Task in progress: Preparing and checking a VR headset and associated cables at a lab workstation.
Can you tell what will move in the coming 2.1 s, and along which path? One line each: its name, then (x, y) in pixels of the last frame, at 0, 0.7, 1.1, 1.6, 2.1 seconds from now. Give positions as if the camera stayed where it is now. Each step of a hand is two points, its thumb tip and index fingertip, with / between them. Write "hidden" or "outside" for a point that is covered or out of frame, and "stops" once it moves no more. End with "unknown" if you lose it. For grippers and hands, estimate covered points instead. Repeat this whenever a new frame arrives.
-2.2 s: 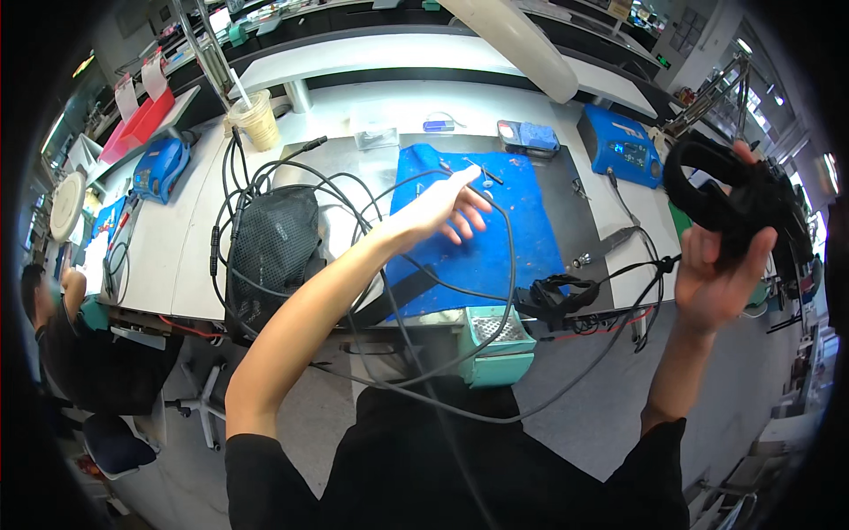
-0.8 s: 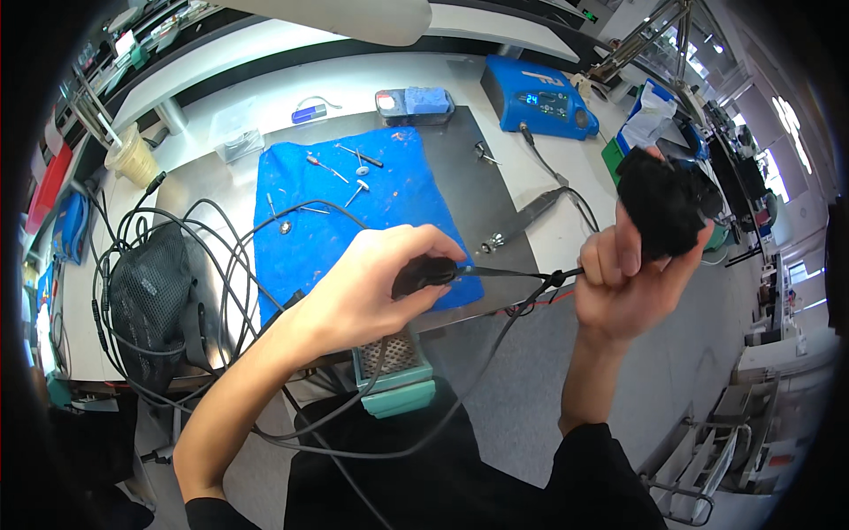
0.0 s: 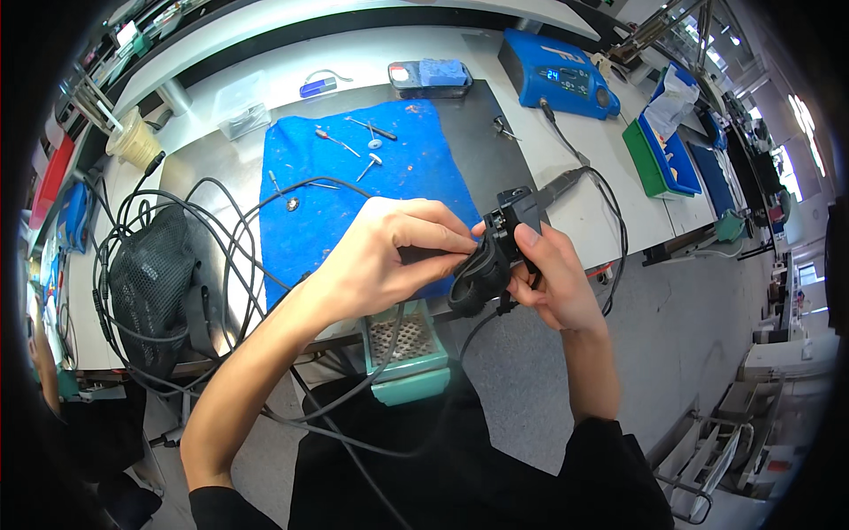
black wrist camera with strap: (499, 249) (496, 217) (500, 202) (489, 194) (426, 183)
left hand: (453, 263)/(467, 247) (449, 231)/(459, 229) (443, 219)/(461, 219) (439, 214)/(449, 218) (435, 233)/(429, 220)
right hand: (522, 223)/(479, 236) (534, 184)/(460, 187) (524, 174)/(455, 183) (522, 166)/(451, 167) (451, 134)/(438, 181)

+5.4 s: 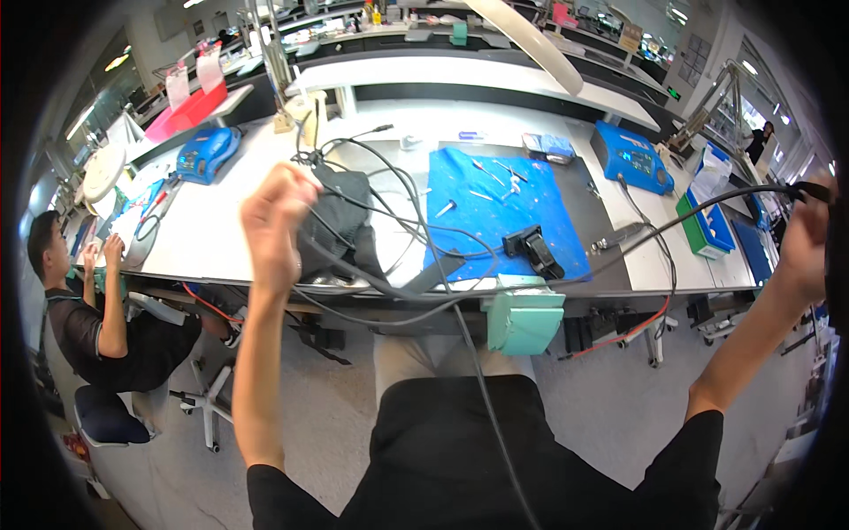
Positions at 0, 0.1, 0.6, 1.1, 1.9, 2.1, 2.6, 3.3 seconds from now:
black wrist camera with strap: hidden hidden outside hidden (181, 21) (202, 19) hidden (243, 127)
long black cables: (391, 252) (383, 250) (416, 236) (374, 320) (395, 240) (390, 243) (388, 205) (383, 221)
left hand: (296, 189)/(294, 212) (321, 202)/(313, 218) (300, 159)/(298, 60) unknown

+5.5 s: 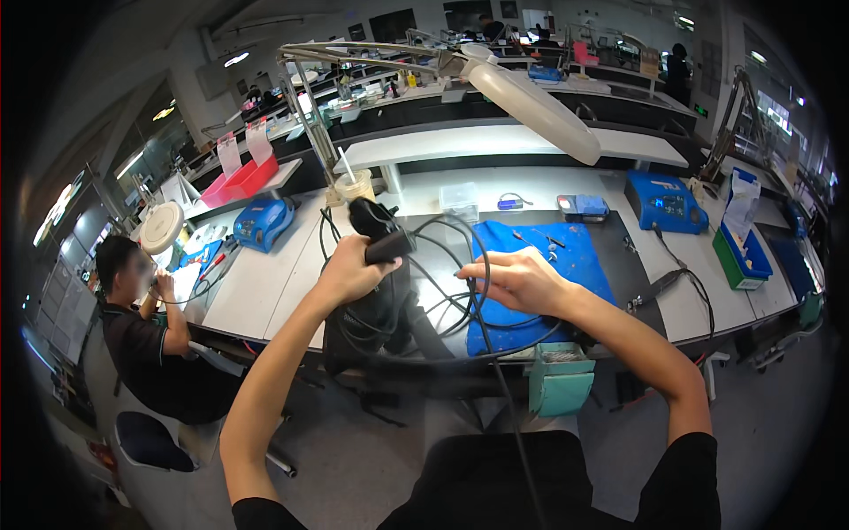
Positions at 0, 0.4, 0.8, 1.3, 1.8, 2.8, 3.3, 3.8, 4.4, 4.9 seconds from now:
black wrist camera with strap: (379, 232) (433, 269) (467, 258) (509, 244) (498, 234) (778, 181) (720, 205) (741, 200) (792, 197) (811, 191)
long black cables: (435, 278) (445, 292) (424, 283) (431, 282) (436, 305) (430, 291) (436, 312) (448, 295) (437, 278) (499, 237)
left hand: (393, 266)/(388, 258) (400, 293)/(398, 282) (456, 296)/(466, 281) (485, 284)/(502, 260) (493, 262)/(499, 249) (437, 342)/(438, 314) (463, 399)/(459, 390) (412, 378)/(393, 380) (532, 342)/(521, 346) (512, 235)/(517, 256)
right hand: (481, 287)/(466, 274) (481, 267)/(466, 253) (443, 285)/(419, 258) (459, 310)/(427, 260) (492, 270)/(501, 240) (768, 175)/(732, 141) (685, 205)/(675, 171) (683, 189)/(708, 160) (756, 171)/(774, 169) (790, 178)/(800, 166)

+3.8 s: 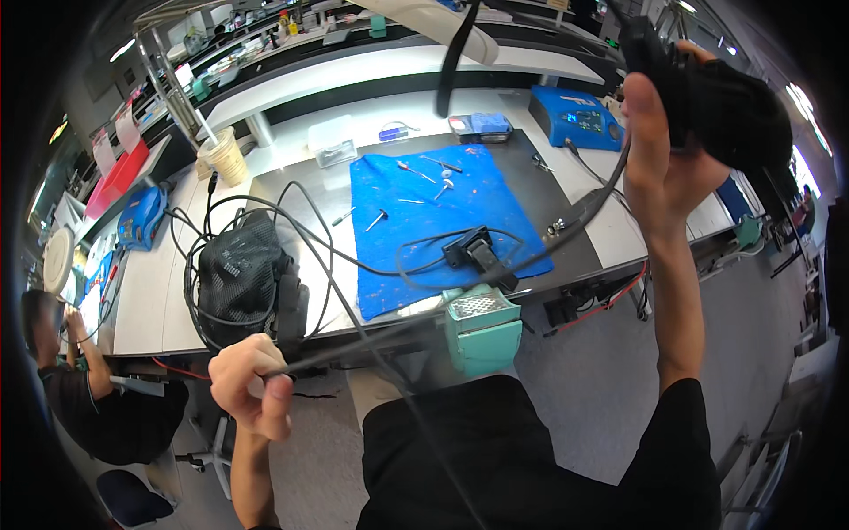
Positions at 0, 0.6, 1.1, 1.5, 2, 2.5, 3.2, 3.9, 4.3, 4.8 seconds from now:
black wrist camera with strap: (710, 103) (773, 114) (794, 116) (780, 89) (730, 24) (490, 403) outside (298, 490) (307, 490) (299, 480)
long black cables: (312, 258) (302, 237) (375, 171) (273, 253) (263, 283) (271, 300) (272, 253) stops
left hand: (291, 375)/(277, 379) (430, 301)/(417, 307) (361, 161)/(381, 191) unknown
right hand: (624, 83)/(659, 50) (724, 74)/(746, 79) (769, 93)/(778, 85) unknown

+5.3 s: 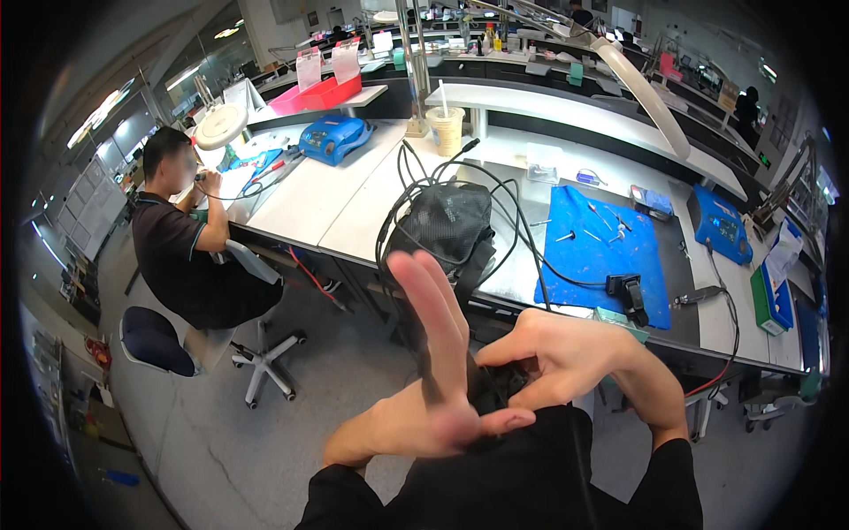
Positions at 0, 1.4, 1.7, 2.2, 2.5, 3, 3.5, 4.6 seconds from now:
black wrist camera with strap: (480, 384) (457, 381) (442, 359) (454, 409) (415, 382) (411, 369) (406, 391) (438, 427)
left hand: (528, 422)/(424, 339) (703, 199)/(659, 107) (720, 310)/(731, 287) (664, 468)/(680, 445) (698, 265)/(694, 254) (678, 178)/(681, 171) (715, 216)/(725, 200) (521, 358)/(526, 346)
right hand: (514, 411)/(503, 386) (476, 374)/(438, 348) (476, 364)/(435, 343) (492, 392)/(453, 364) (467, 401)/(438, 370) (452, 407)/(431, 386) (482, 386)/(458, 358) (634, 287)/(646, 293)

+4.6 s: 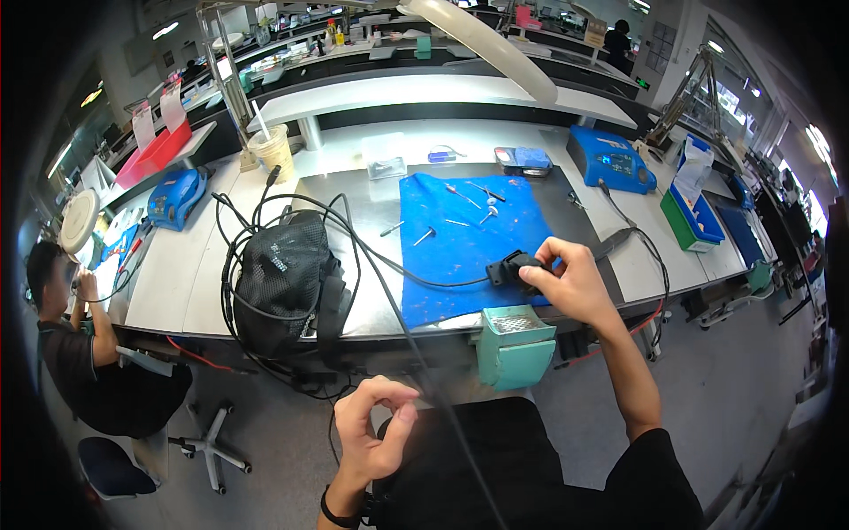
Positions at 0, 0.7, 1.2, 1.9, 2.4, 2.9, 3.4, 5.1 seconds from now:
black wrist camera with strap: (350, 509) (359, 490) (366, 481) (365, 495) (371, 507) (357, 485) (327, 482) (248, 427)
black wrist camera with strap: (515, 272) (502, 352) (473, 368) (473, 344) (475, 380) (484, 338) (616, 201) outside
long black cables: (345, 245) (345, 245) (345, 245) (345, 245) (345, 245) (345, 245) (331, 229) (349, 235)
black mesh pouch: (284, 281) (284, 281) (284, 281) (284, 281) (284, 281) (284, 281) (284, 281) (303, 304)
left hand: (409, 406)/(409, 393) (464, 375)/(491, 323) (432, 356)/(459, 332) (445, 386)/(485, 363) (439, 399)/(465, 377) (423, 381)/(426, 344) (354, 354)/(366, 343) (281, 292)/(259, 271)
right hand: (525, 272)/(541, 272) (474, 367)/(505, 364) (455, 411)/(479, 404) (474, 390)/(470, 386) (463, 410)/(458, 388) (507, 370)/(506, 346) (682, 198)/(675, 180) outside

